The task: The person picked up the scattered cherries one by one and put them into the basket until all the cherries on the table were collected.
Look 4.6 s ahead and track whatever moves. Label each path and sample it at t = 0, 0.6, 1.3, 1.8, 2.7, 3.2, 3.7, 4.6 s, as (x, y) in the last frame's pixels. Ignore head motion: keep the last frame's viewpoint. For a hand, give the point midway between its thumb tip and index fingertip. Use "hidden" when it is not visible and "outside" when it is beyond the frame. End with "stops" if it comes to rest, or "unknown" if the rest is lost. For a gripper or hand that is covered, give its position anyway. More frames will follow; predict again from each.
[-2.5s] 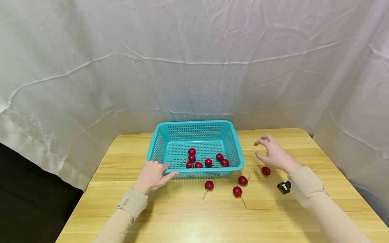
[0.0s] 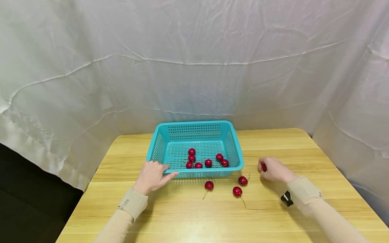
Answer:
red cherry: (264, 167) (262, 157) (256, 145) (246, 141) (225, 140) (217, 141) (213, 139) (210, 152)
right hand: (263, 172) (258, 159) (252, 147) (242, 144) (220, 142) (215, 144) (211, 142) (210, 146)

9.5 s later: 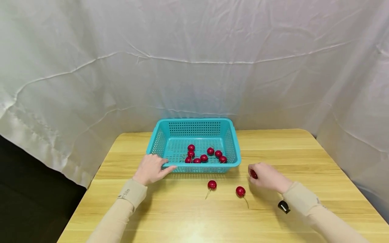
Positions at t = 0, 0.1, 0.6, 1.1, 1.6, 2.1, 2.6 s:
red cherry: (253, 174) (253, 172) (251, 160) (246, 150) (233, 138) (217, 131) (208, 134)
right hand: (252, 178) (252, 176) (250, 165) (244, 153) (229, 143) (212, 136) (205, 139)

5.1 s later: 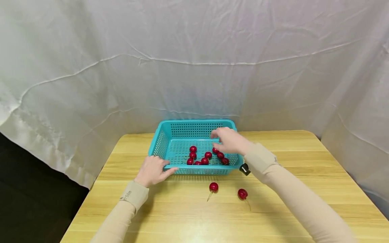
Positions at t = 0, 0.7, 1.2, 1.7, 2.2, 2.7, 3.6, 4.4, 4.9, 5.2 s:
red cherry: (243, 194) (243, 194) (243, 194) (243, 194) (243, 194) (239, 196) (221, 195) stops
left hand: (172, 171) (173, 170) (174, 169) (173, 171) (172, 171) (171, 171) (172, 168) (161, 167) stops
right hand: (212, 142) (217, 158) (221, 166) (229, 185) (238, 195) (235, 200) (218, 201) (220, 198) stops

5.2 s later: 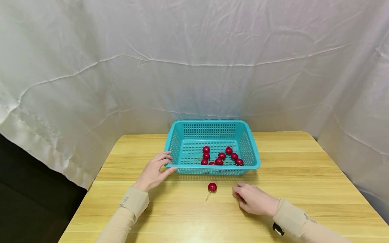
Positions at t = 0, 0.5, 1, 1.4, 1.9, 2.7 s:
red cherry: (239, 196) (241, 194) (239, 183) (237, 168) (235, 145) (230, 126)
right hand: (239, 199) (238, 199) (234, 188) (231, 172) (228, 149) (223, 128)

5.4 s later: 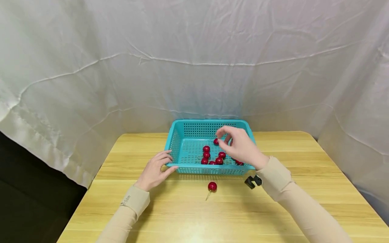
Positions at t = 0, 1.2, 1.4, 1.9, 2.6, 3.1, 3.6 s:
red cherry: (212, 186) (212, 186) (211, 187) (212, 192) (215, 202) (217, 204) (217, 195)

